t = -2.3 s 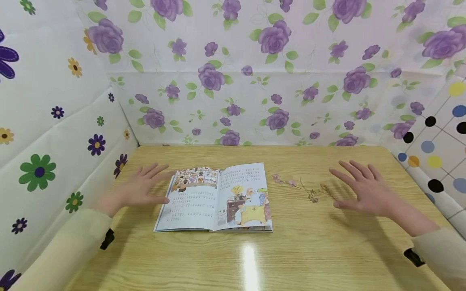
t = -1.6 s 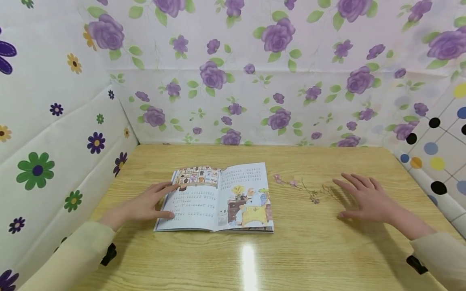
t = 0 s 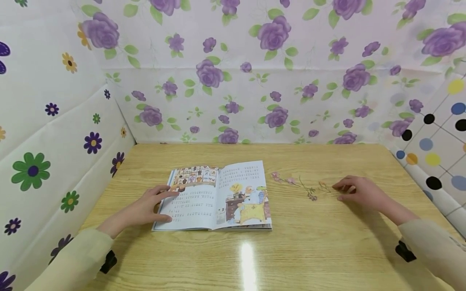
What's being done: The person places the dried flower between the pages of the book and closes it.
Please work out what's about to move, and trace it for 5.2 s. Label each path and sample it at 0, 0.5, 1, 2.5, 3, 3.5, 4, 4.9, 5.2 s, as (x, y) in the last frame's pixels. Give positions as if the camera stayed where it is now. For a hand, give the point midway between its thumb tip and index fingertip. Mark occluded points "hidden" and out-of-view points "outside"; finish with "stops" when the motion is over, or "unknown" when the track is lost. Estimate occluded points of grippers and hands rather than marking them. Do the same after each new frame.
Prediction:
dried sprig with small orange buds: (326, 188) (326, 188) (326, 188) (327, 192) (319, 181) (293, 162) (261, 146) (215, 169) (215, 177)
right hand: (329, 192) (333, 191) (335, 190) (335, 188) (326, 180) (301, 161) (269, 146) (223, 166) (224, 171)

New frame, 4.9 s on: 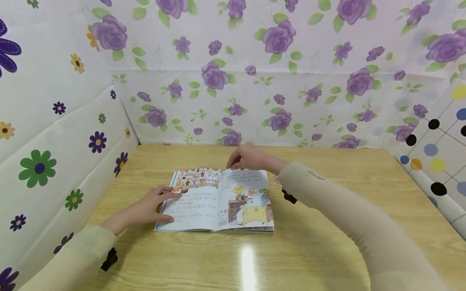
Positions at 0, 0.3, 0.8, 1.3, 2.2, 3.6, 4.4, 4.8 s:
dried sprig with small orange buds: (218, 171) (218, 178) (223, 190) (227, 191) (228, 191) (228, 191) stops
right hand: (226, 167) (227, 173) (228, 178) (232, 180) (233, 182) (233, 181) stops

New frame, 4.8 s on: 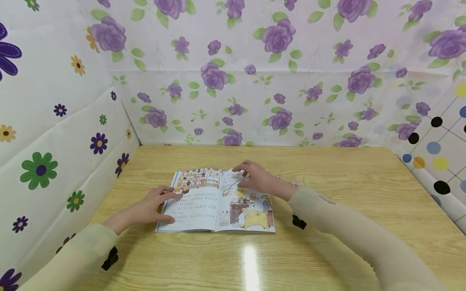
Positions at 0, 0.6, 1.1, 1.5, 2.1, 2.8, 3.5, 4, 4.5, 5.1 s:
right hand: (232, 178) (238, 203) (240, 218) (244, 220) (247, 213) (257, 182) (257, 177) (257, 177) (257, 177) (261, 175)

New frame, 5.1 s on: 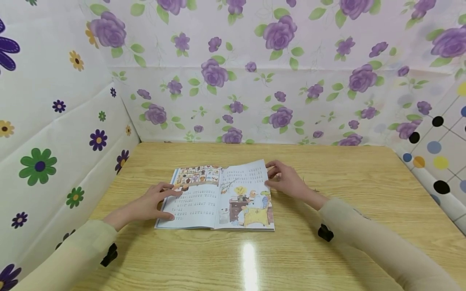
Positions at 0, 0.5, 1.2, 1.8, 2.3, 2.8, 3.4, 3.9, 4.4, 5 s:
left hand: (178, 204) (178, 203) (175, 200) (173, 202) (173, 202) (170, 200) (167, 202) (168, 205) (168, 204) (172, 205)
right hand: (261, 174) (260, 166) (228, 151) (190, 154) (175, 163) (174, 171) (177, 178) (179, 178) stops

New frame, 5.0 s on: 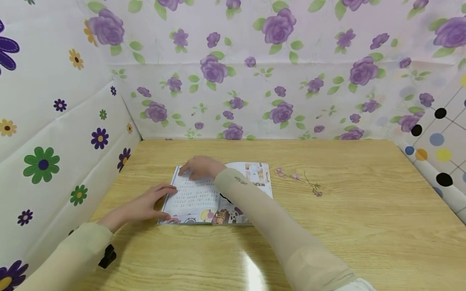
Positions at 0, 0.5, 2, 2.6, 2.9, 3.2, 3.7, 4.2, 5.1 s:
right hand: (183, 176) (192, 163) (296, 164) (301, 171) stops

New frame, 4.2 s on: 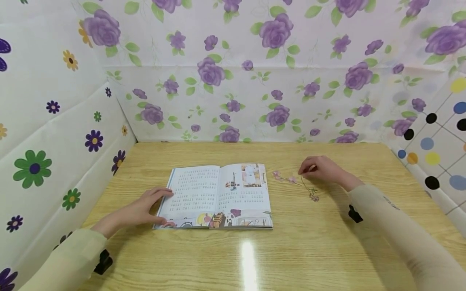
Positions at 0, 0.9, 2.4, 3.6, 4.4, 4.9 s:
dried green sprig with mauve flower cluster: (311, 191) (311, 193) (298, 189) (281, 171) (244, 177) (229, 191)
right hand: (297, 174) (297, 175) (299, 174) (281, 157) (246, 164) (233, 171)

